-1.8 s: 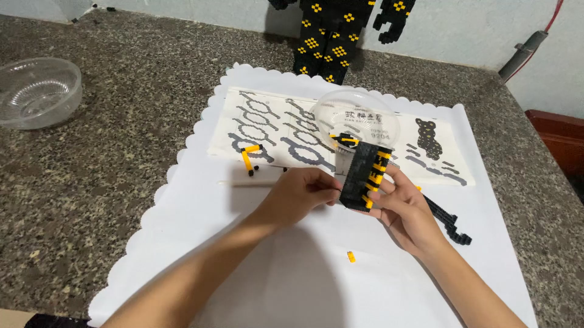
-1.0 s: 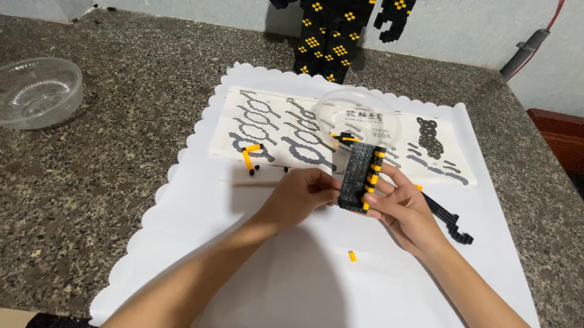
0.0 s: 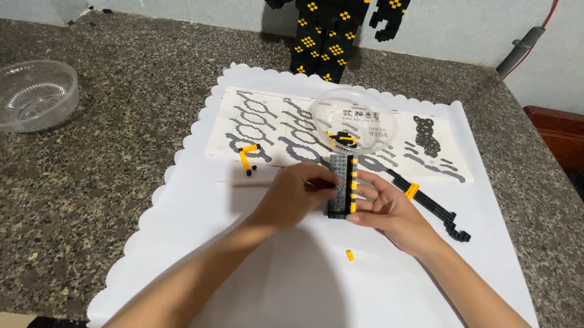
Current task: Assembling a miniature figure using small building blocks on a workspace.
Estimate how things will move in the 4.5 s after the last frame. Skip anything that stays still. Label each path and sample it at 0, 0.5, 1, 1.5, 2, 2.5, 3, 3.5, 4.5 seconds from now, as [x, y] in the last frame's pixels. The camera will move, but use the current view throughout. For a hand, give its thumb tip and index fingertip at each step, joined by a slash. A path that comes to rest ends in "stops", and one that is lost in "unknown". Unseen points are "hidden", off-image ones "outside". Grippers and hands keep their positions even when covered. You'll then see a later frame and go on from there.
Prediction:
black block stand with yellow lettering: [342, 187] [343, 184] [343, 184] [343, 184] [342, 185] [339, 185] [333, 198] [334, 205] [335, 200]
small white plastic hammer: [252, 183] [252, 183] [252, 183] [252, 183] [252, 183] [252, 183] [284, 185] [338, 190] [346, 190]
left hand: [333, 191]/[337, 181] [346, 207]/[346, 203] [343, 204]/[342, 202] [342, 202]/[341, 202] [340, 204]/[341, 208] [340, 201]/[337, 206] [283, 173]/[284, 168] [339, 192]/[341, 190] [332, 202]/[338, 203]
right hand: [351, 223]/[349, 175] [352, 226]/[350, 176] [353, 225]/[351, 175] [352, 225]/[350, 175] [351, 225]/[349, 175] [342, 224]/[345, 177] [341, 228]/[345, 177] [341, 230]/[357, 165] [340, 230]/[370, 158]

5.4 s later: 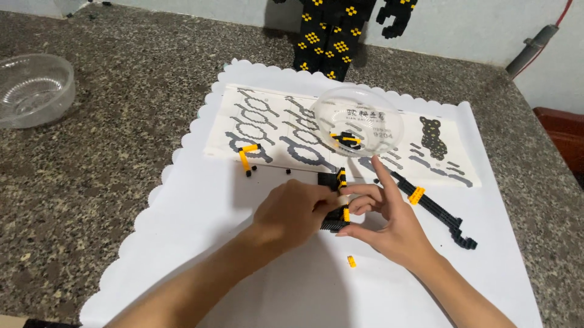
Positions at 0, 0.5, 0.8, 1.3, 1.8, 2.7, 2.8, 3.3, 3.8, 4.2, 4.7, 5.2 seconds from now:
black block stand with yellow lettering: [334, 197] [334, 198] [333, 204] [335, 199] [347, 219] [349, 225] [350, 225] [349, 232] stops
small white plastic hammer: [341, 200] [343, 204] [339, 198] [301, 176] [264, 186] stops
short black block strip: [387, 189] [387, 189] [387, 189] [387, 189] [387, 189] [387, 189] [387, 189] [376, 183] [362, 200] [361, 200] [364, 200] [365, 207]
left hand: [328, 206]/[332, 213] [336, 207]/[339, 213] [339, 200]/[336, 207] [297, 175]/[298, 176] [342, 233]/[342, 213] [350, 250]/[343, 217] [352, 240]/[344, 210] [345, 194]/[348, 173] [354, 203]/[360, 191] [357, 208]/[360, 193] [356, 205]/[360, 194] [360, 215]/[362, 201]
right hand: [339, 235]/[372, 157] [342, 236]/[375, 156] [345, 236]/[369, 159] [346, 236]/[363, 159] [365, 210]/[364, 165] [393, 193]/[388, 169] [394, 193]/[386, 167] [390, 199]/[396, 153] [372, 213]/[380, 163] [372, 211]/[373, 172] [372, 210]/[371, 174] [372, 213]/[372, 182]

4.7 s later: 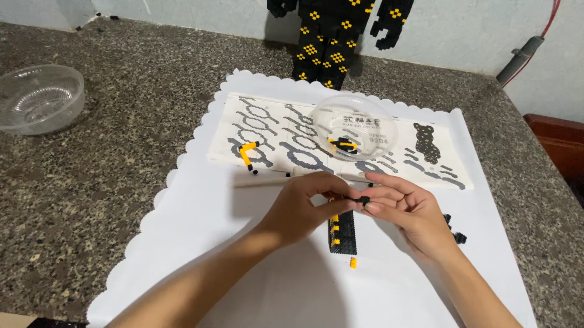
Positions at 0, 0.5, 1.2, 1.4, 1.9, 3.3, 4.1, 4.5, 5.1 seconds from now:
black block stand with yellow lettering: [342, 229] [342, 229] [342, 229] [342, 229] [346, 229] [340, 215] [340, 220] stops
clear plastic bowl with block pieces: [354, 128] [354, 128] [354, 128] [354, 128] [354, 128] [354, 128] [354, 128] [362, 123] [368, 128]
short black block strip: [359, 200] [360, 207] [354, 198] [343, 193] [321, 183] [324, 189] stops
left hand: [352, 206]/[355, 195] [355, 215]/[357, 201] [347, 201]/[351, 186] [334, 180]/[338, 175] [318, 177]/[315, 176] [285, 146]/[287, 147] [263, 174]/[275, 168] [302, 173]/[328, 147] [306, 173]/[325, 158]
right hand: [367, 210]/[366, 176] [367, 214]/[367, 184] [363, 207]/[363, 178] [374, 189]/[373, 171] [355, 201]/[349, 187] [368, 208]/[363, 180] [376, 188]/[382, 165] [368, 185]/[360, 165] [387, 173]/[384, 165]

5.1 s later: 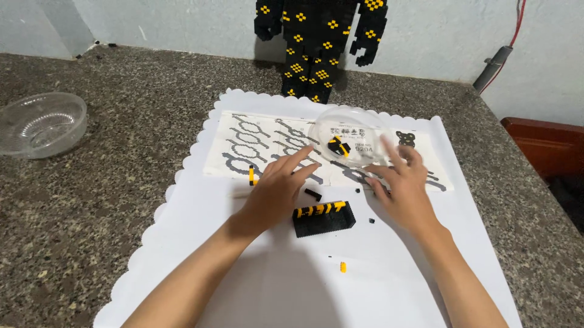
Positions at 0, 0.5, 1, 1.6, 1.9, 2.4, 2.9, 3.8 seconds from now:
clear plastic bowl with block pieces: [353, 137] [358, 156] [363, 159] [363, 160] [365, 160] [362, 161] [356, 155] [356, 155]
small black block cluster: hidden [354, 190] [354, 190] [354, 190] [354, 193] [355, 200] [358, 187] [339, 205]
left hand: [296, 181]/[314, 167] [307, 187]/[319, 184] [316, 197]/[324, 195] [314, 199]/[323, 194] [316, 199]/[324, 194] [314, 196]/[322, 192] [331, 188]/[341, 179] [337, 203]/[343, 190]
right hand: [372, 178]/[370, 170] [365, 184]/[370, 189] [362, 191]/[351, 174] [363, 189]/[353, 173] [360, 192]/[351, 178] [359, 207]/[348, 196] [362, 194]/[359, 181] [341, 218]/[344, 189]

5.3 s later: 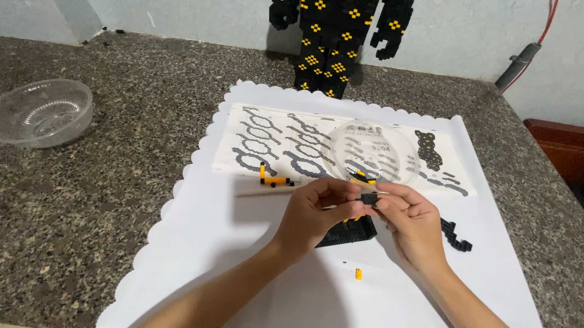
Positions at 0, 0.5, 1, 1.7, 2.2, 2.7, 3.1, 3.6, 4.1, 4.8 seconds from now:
small black block cluster: [369, 198] [367, 204] [363, 202] [369, 204] [366, 211] [366, 214] [367, 208] [361, 208] [361, 211] [365, 202]
left hand: [359, 207]/[355, 190] [359, 203]/[361, 196] [361, 209]/[360, 194] [367, 204]/[371, 196] [362, 213]/[357, 193] [361, 212]/[360, 194] [364, 211]/[366, 190] [361, 214]/[361, 203] [357, 213]/[365, 206] [359, 202]/[364, 194]
right hand: [378, 203]/[380, 185] [374, 211]/[372, 193] [366, 215]/[375, 189] [364, 212]/[372, 201] [364, 217]/[368, 204] [366, 226]/[367, 204] [366, 221]/[369, 200] [360, 219]/[364, 200] [362, 218]/[363, 202] [362, 215]/[364, 192]

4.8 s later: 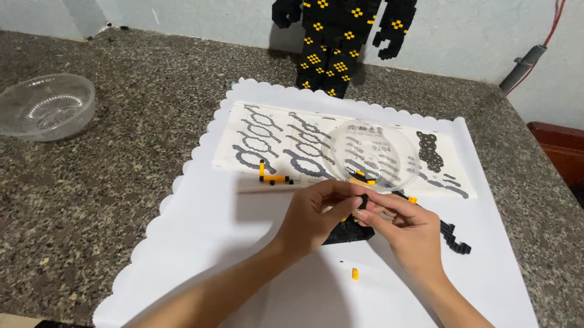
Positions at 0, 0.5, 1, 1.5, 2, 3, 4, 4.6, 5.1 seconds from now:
left hand: [357, 201]/[362, 194] [353, 199]/[360, 187] [361, 208]/[354, 208] [357, 206]/[359, 196] [363, 215]/[362, 202] [359, 205]/[370, 203] [356, 201]/[363, 179] [361, 211]/[369, 200] [360, 209]/[366, 192]
right hand: [360, 214]/[362, 192] [374, 206]/[376, 184] [376, 208]/[372, 193] [362, 216]/[368, 196] [361, 215]/[366, 196] [364, 215]/[356, 214] [370, 209]/[371, 187] [373, 212]/[358, 211] [363, 216]/[354, 231]

